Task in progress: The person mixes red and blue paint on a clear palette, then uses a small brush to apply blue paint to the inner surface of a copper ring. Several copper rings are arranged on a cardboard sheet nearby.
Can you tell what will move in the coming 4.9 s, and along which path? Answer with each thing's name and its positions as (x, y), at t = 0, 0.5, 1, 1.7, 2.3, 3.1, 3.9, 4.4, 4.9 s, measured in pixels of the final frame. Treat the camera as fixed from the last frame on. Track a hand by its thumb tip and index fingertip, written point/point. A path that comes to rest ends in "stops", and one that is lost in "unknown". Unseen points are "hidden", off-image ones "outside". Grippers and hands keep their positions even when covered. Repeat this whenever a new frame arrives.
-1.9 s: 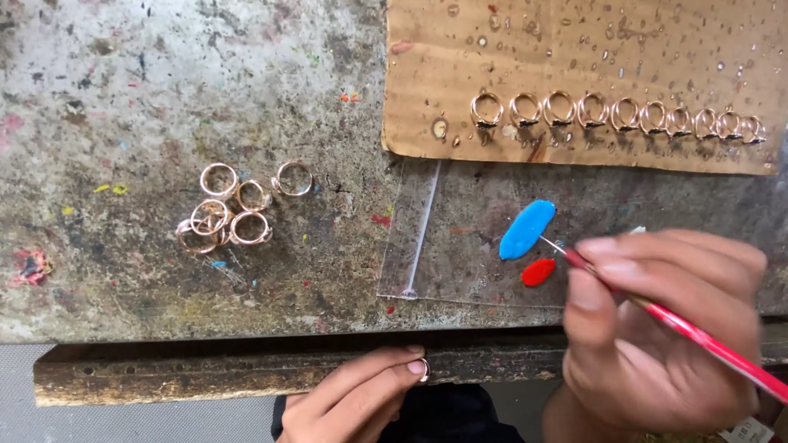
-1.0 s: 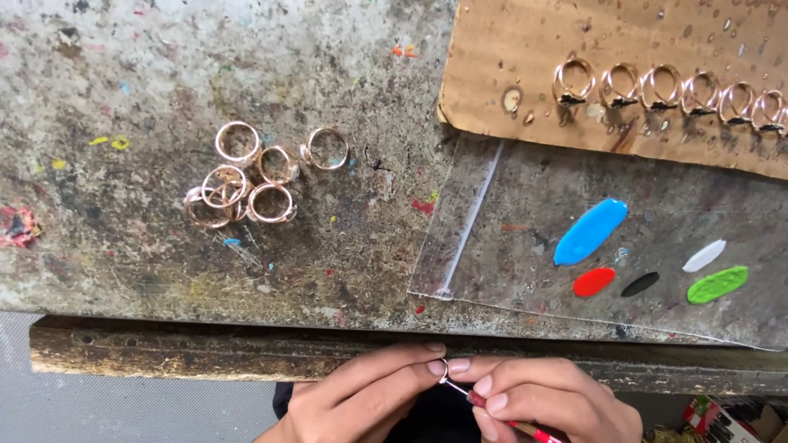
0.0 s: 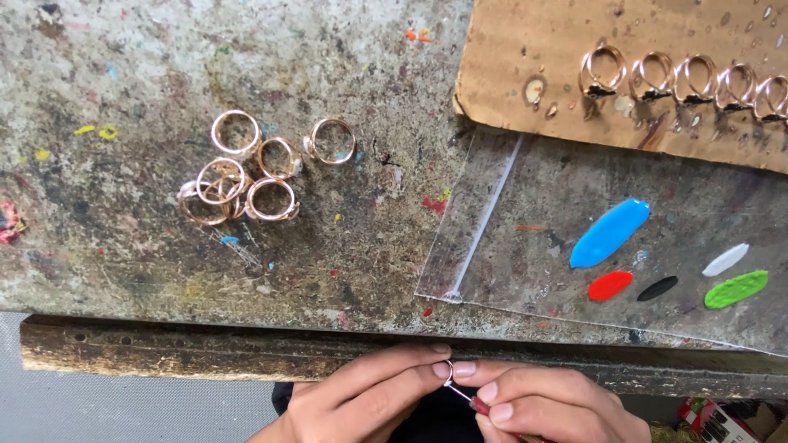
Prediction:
red-handled fine brush: (507, 426) (496, 421) (497, 420) (561, 414) outside outside (546, 435) (536, 431) (534, 429)
copper ring: (447, 373) (447, 373) (447, 372) (447, 381) (455, 392) (450, 383) stops
left hand: (430, 392)/(450, 370) (428, 390)/(451, 369) (425, 384)/(450, 369) (407, 386)/(445, 380) (434, 387)/(459, 391) (409, 381)/(447, 380) (414, 383)/(449, 378) (410, 380)/(448, 377) (414, 388)/(450, 378)
right hand: (468, 405)/(494, 417) (466, 419)/(489, 420) (469, 415)/(492, 415) (551, 430)/(571, 428) (723, 299)/(740, 302) (506, 433)/(526, 428) (475, 410)/(503, 411) (472, 413)/(501, 407) (481, 424)/(500, 408)

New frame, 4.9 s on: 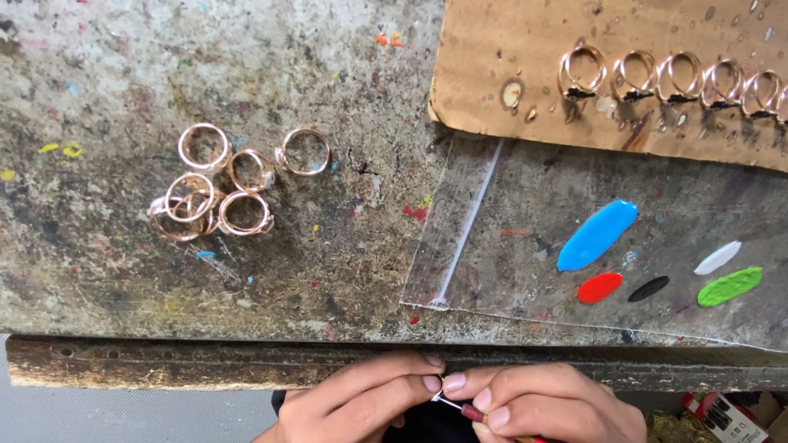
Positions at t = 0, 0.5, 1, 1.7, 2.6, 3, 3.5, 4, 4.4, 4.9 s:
red-handled fine brush: (522, 437) (522, 438) (508, 437) (479, 428) (475, 426) (477, 428) (518, 430) outside outside outside
copper ring: (437, 388) (437, 388) (436, 382) (435, 380) (435, 381) (435, 380) (436, 391) (426, 429) (432, 441) (436, 442)
left hand: (402, 396)/(439, 385) (399, 391)/(438, 384) (418, 403)/(437, 378) (428, 397)/(433, 376) (424, 401)/(432, 376) (428, 400)/(436, 375) (413, 416)/(430, 391) (401, 418)/(422, 415) (408, 433)/(427, 415) (417, 435)/(430, 413)
right hand: (470, 432)/(488, 416) (467, 425)/(490, 416) (478, 425)/(507, 435) (465, 438)/(484, 435) (462, 423)/(478, 431) (458, 427)/(479, 434) (501, 436)/(508, 415) (443, 435)/(461, 437) (446, 439)/(466, 439) outside

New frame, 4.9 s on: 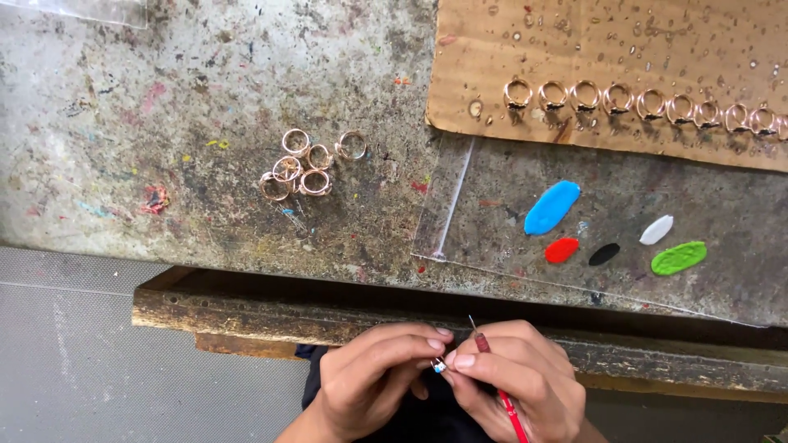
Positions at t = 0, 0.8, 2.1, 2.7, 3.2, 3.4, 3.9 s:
red-handled fine brush: (502, 391) (502, 399) (509, 389) (508, 389) (519, 401) (521, 399) (513, 396)
copper ring: (438, 363) (438, 369) (451, 364) (454, 367) (439, 378) stops
left hand: (425, 360)/(435, 344) (430, 363)/(438, 351) (431, 363)/(441, 354) (438, 364)/(442, 359) (429, 367)/(440, 362) stops
right hand: (446, 369)/(463, 358) (442, 378)/(460, 362) (462, 361)/(477, 350) (463, 366)/(476, 352) (470, 400)/(475, 368) (458, 399)/(471, 370) (451, 395)/(467, 370)

